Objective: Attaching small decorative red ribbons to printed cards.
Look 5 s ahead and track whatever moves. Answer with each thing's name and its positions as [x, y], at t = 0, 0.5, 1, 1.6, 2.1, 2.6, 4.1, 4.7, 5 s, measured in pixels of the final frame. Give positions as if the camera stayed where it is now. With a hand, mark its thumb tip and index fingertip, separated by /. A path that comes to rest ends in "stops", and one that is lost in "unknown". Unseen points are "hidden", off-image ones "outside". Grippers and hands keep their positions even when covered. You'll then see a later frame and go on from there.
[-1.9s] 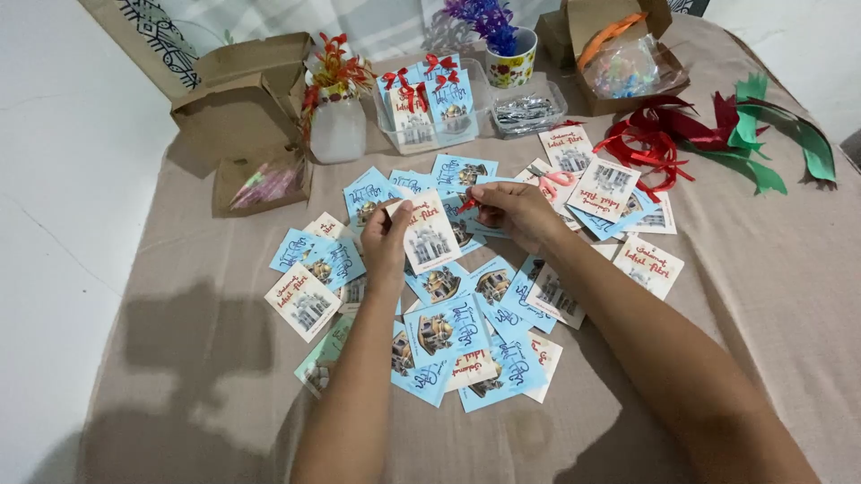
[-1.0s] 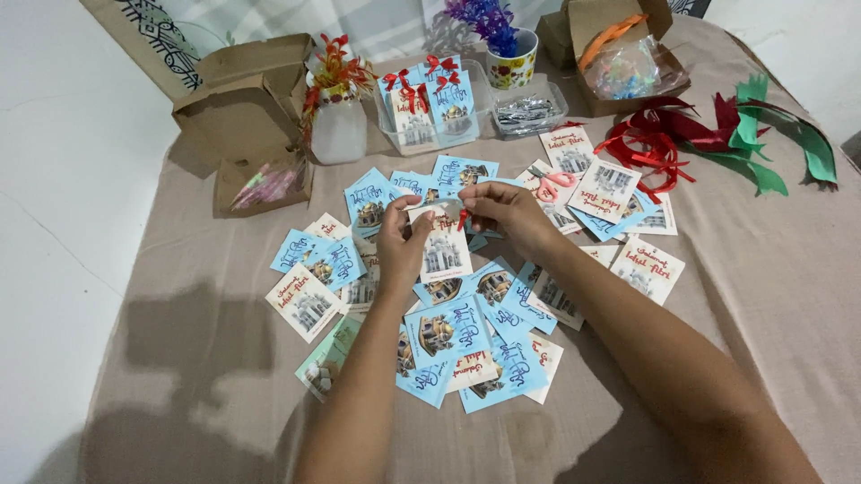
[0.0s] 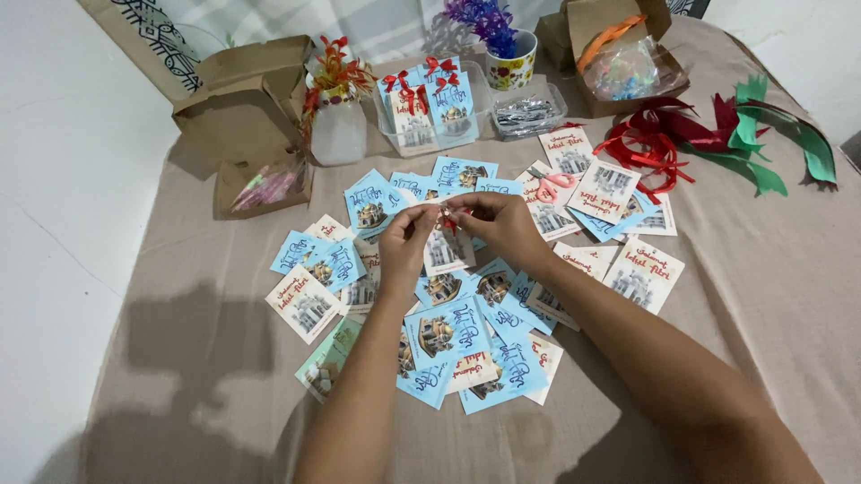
small red ribbon bow: [449, 222] [450, 227] [449, 227] [457, 216] [455, 218] [460, 222] [474, 212] stops
left hand: [433, 208]/[437, 207] [436, 216]/[437, 216] [436, 220]/[443, 222] [438, 216]/[424, 193] [436, 216]/[435, 209] [441, 216]/[445, 211] stops
right hand: [457, 221]/[450, 205] [453, 223]/[449, 213] [453, 230]/[450, 224] [461, 216]/[458, 209] [458, 217]/[459, 215] [461, 218]/[459, 220] [457, 214]/[454, 215] [455, 216]/[455, 213] [455, 214]/[457, 208]

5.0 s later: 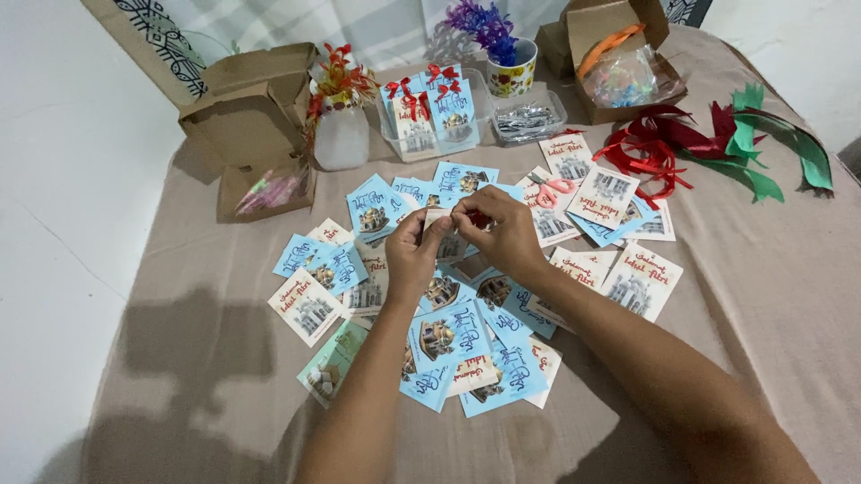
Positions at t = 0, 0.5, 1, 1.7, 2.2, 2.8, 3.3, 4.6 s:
small red ribbon bow: [475, 218] [477, 222] hidden hidden hidden [455, 215] [446, 222] [442, 218]
left hand: [442, 219]/[446, 214] [436, 219]/[440, 216] [440, 219]/[445, 212] [437, 215]/[440, 206] [437, 215]/[442, 210] [424, 214]/[427, 207] [426, 213]/[427, 209] [431, 212]/[442, 213]

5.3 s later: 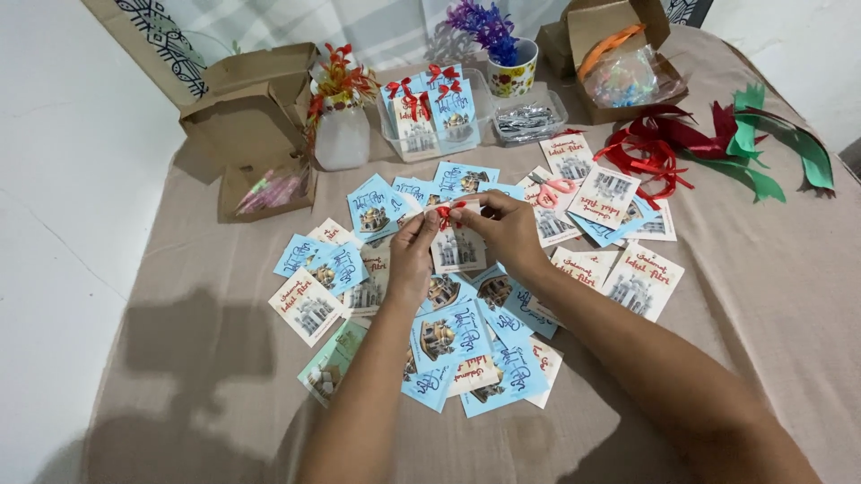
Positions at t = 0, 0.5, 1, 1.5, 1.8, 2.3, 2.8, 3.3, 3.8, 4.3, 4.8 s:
left hand: [434, 213]/[444, 209] [443, 215]/[450, 214] [444, 217]/[450, 213] [438, 217]/[443, 212] [439, 216]/[445, 212] [440, 217]/[444, 210] [440, 219]/[444, 211] [443, 216]/[444, 206] [448, 221]/[448, 215] stops

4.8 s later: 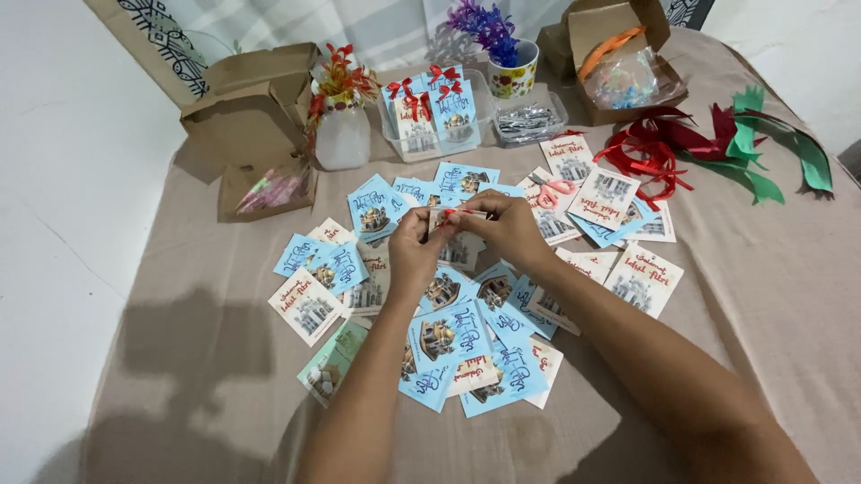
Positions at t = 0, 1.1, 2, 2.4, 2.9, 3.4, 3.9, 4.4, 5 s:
cream greeting card with mosque print: [460, 243] [466, 243] [465, 241] [465, 243] [465, 241] [462, 236] [463, 235] [451, 225] [452, 225]
small red ribbon bow: [451, 214] [456, 216] [457, 211] [457, 210] [457, 210] [457, 209] [455, 209] [444, 196] [443, 198]
left hand: [452, 226]/[447, 219] [458, 228]/[462, 230] [461, 222]/[455, 224] [459, 224]/[461, 232] [465, 223]/[464, 239] [454, 213]/[457, 233] [457, 224]/[456, 237] [445, 220]/[444, 239] [442, 219]/[444, 226]

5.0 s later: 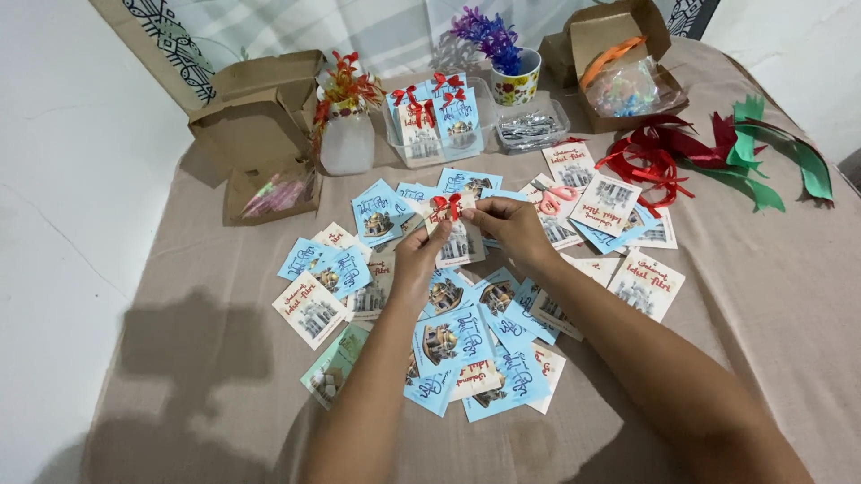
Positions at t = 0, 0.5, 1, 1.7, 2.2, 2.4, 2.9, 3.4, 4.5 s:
cream greeting card with mosque print: [455, 231] [468, 241] [468, 240] [467, 238] [456, 229] [457, 226] [450, 215] [465, 193] [435, 73]
small red ribbon bow: [447, 204] [466, 212] [467, 213] [465, 210] [452, 200] [454, 197] [444, 187] [465, 166] [438, 44]
left hand: [445, 224]/[448, 231] [464, 232]/[464, 250] [464, 231]/[463, 254] [452, 234]/[457, 242] [449, 224]/[451, 247] [452, 221]/[453, 250] [448, 221]/[453, 232] [455, 225]/[459, 229] [466, 237]/[467, 234]
right hand: [463, 217]/[465, 217] [463, 217]/[460, 208] [461, 216]/[461, 212] [453, 219]/[455, 207] [466, 213]/[465, 209] [468, 211]/[468, 208] [469, 212]/[469, 210] [487, 193]/[486, 189] [461, 73]/[462, 68]

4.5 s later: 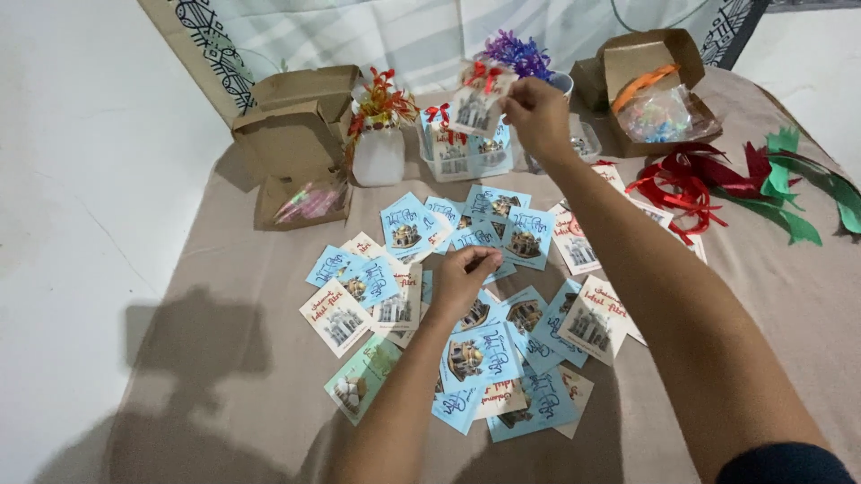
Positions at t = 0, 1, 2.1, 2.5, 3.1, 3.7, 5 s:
cream greeting card with mosque print: [479, 101] [451, 150] stops
small red ribbon bow: [484, 74] [449, 130] stops
blue greeting card with mosque print: [527, 237] [527, 237] [527, 237] [525, 241] [502, 253] [495, 265] [499, 277]
left hand: [499, 261]/[499, 257] [494, 261]/[492, 253] [489, 251]/[493, 252] [492, 251]/[496, 253] [492, 239]/[483, 232] [478, 237]/[475, 230] [480, 240]/[483, 244]
right hand: [504, 102]/[506, 98] [472, 141]/[471, 136] [512, 219]/[513, 201] [527, 248]/[529, 205] [515, 225]/[509, 207] [509, 244]/[501, 231] [506, 251]/[497, 242]

